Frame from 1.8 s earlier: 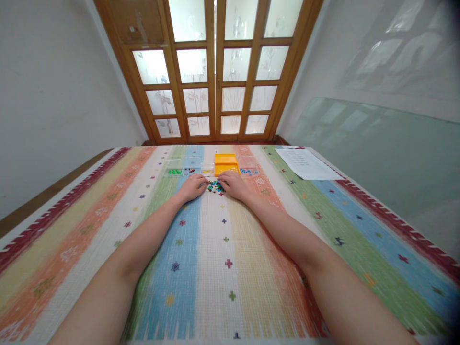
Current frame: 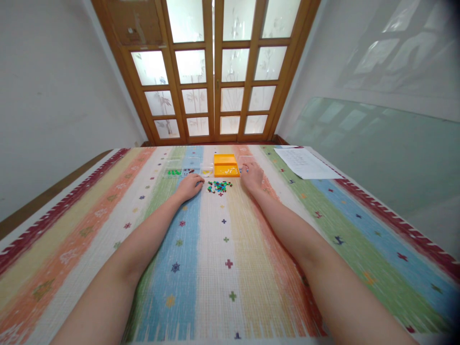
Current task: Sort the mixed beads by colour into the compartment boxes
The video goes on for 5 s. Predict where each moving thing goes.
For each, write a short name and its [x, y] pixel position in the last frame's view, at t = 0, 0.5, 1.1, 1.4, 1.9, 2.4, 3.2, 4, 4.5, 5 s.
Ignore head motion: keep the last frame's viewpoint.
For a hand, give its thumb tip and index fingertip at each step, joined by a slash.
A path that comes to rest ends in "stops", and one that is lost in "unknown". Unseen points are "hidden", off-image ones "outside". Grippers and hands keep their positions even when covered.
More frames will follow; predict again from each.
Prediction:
right hand: [245, 167]/[242, 166] [230, 174]/[227, 174] [228, 176]/[225, 177] [228, 176]/[225, 177] [227, 177]/[225, 179] stops

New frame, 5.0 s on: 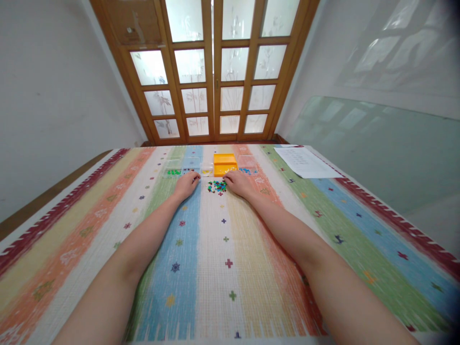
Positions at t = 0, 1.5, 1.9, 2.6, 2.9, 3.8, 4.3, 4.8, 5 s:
left hand: [198, 180]/[200, 179] [198, 179]/[201, 174] [199, 179]/[201, 178] [208, 187]/[214, 188] [207, 188]/[214, 188] [208, 187]/[215, 185] [195, 172]/[197, 167] [187, 170]/[188, 166] [188, 171]/[190, 167]

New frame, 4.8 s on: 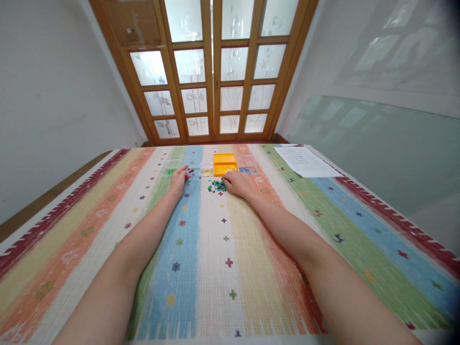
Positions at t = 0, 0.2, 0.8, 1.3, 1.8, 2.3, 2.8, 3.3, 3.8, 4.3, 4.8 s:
left hand: [188, 170]/[188, 166] [188, 170]/[190, 167] [208, 186]/[214, 183] [209, 189]/[216, 188] [209, 189]/[216, 188] [207, 189]/[217, 187] [207, 187]/[215, 186] [206, 182]/[212, 181] [206, 182]/[211, 180] [206, 182]/[211, 181] [207, 185]/[213, 186]

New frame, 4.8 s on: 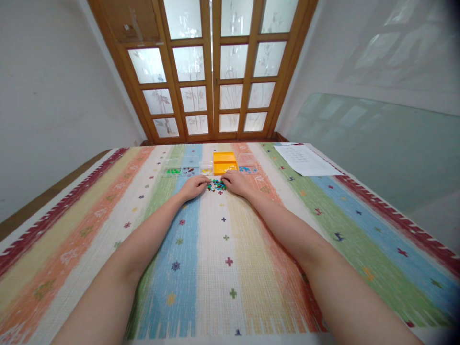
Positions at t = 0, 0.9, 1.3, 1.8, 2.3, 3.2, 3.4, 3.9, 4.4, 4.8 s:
right hand: [224, 180]/[222, 183] [223, 180]/[222, 183] [223, 178]/[222, 182] [223, 178]/[222, 181] [224, 178]/[222, 181] [223, 178]/[222, 182] [221, 181]/[220, 183] [219, 183]/[219, 184] [214, 189]/[209, 185] [213, 189]/[209, 186]

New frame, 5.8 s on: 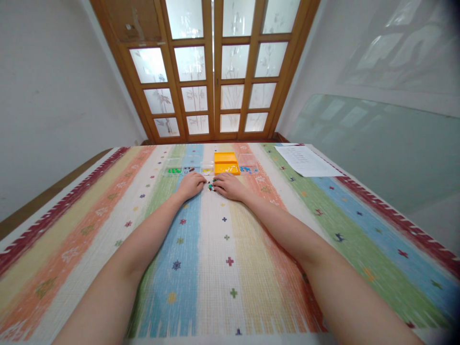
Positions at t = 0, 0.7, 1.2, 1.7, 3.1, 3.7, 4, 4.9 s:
small dark red bead: hidden [203, 180] [191, 168] hidden hidden hidden hidden hidden
left hand: [204, 183]/[207, 184] [202, 183]/[203, 184] [189, 171]/[191, 170] unknown
right hand: [214, 189]/[212, 187] [215, 189]/[212, 187] [215, 188]/[213, 188] [215, 189]/[213, 188] [219, 181]/[219, 184] [224, 179]/[221, 180] [221, 183]/[220, 184] [224, 179]/[222, 181]

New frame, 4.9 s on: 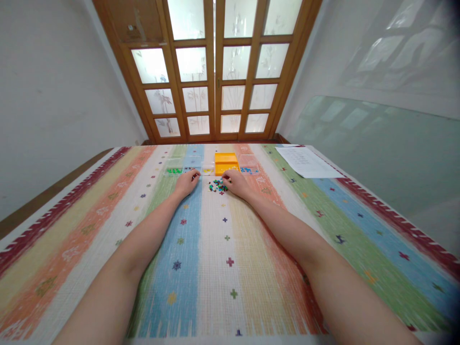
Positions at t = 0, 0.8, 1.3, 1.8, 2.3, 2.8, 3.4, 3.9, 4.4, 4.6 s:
left hand: [198, 177]/[200, 176] [190, 172]/[191, 166] [197, 176]/[199, 170] [207, 186]/[213, 186] [207, 186]/[213, 187] [207, 186]/[214, 186] [208, 185]/[213, 185] stops
right hand: [224, 179]/[223, 181] [224, 180]/[222, 181] [224, 179]/[223, 181] [224, 179]/[222, 181] [224, 179]/[222, 181] [226, 176]/[224, 177] [232, 173]/[229, 174] stops

